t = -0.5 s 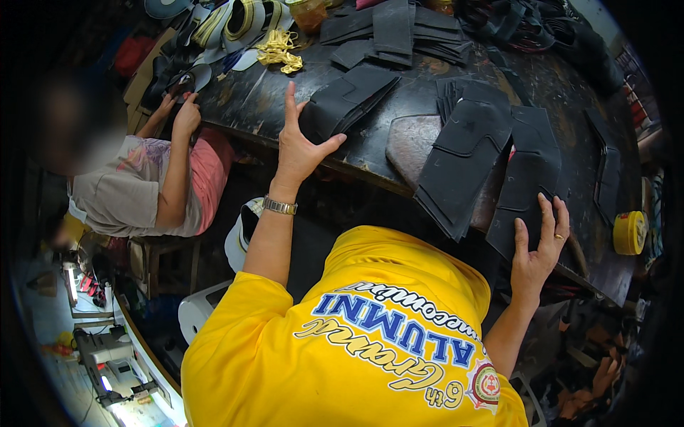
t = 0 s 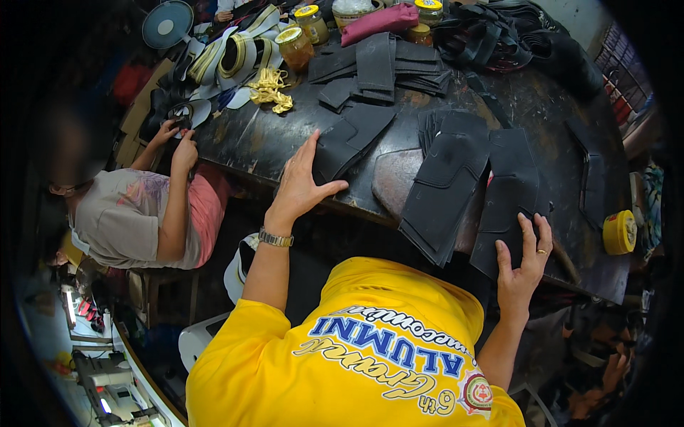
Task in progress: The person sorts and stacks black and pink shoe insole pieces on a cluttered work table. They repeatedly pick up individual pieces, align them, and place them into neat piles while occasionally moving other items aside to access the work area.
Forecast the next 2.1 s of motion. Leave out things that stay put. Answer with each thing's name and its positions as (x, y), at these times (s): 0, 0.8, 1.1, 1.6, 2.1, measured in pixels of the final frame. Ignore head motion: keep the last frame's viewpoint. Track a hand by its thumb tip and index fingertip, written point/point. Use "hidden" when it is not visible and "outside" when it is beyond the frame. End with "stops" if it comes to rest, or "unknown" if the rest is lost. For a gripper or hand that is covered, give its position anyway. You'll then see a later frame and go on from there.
small stack of black rectangular pieces: (375, 65) (375, 65) (380, 71) (342, 81) (330, 71)
left hand: (343, 186)/(315, 130) (389, 61)/(373, 43) (397, 65)/(372, 32) (366, 47)/(362, 42) (386, 66)/(398, 40)
right hand: (503, 242)/(521, 216) (549, 239)/(558, 223) (568, 232)/(575, 219) (551, 227)/(554, 216) (548, 229)/(550, 219)

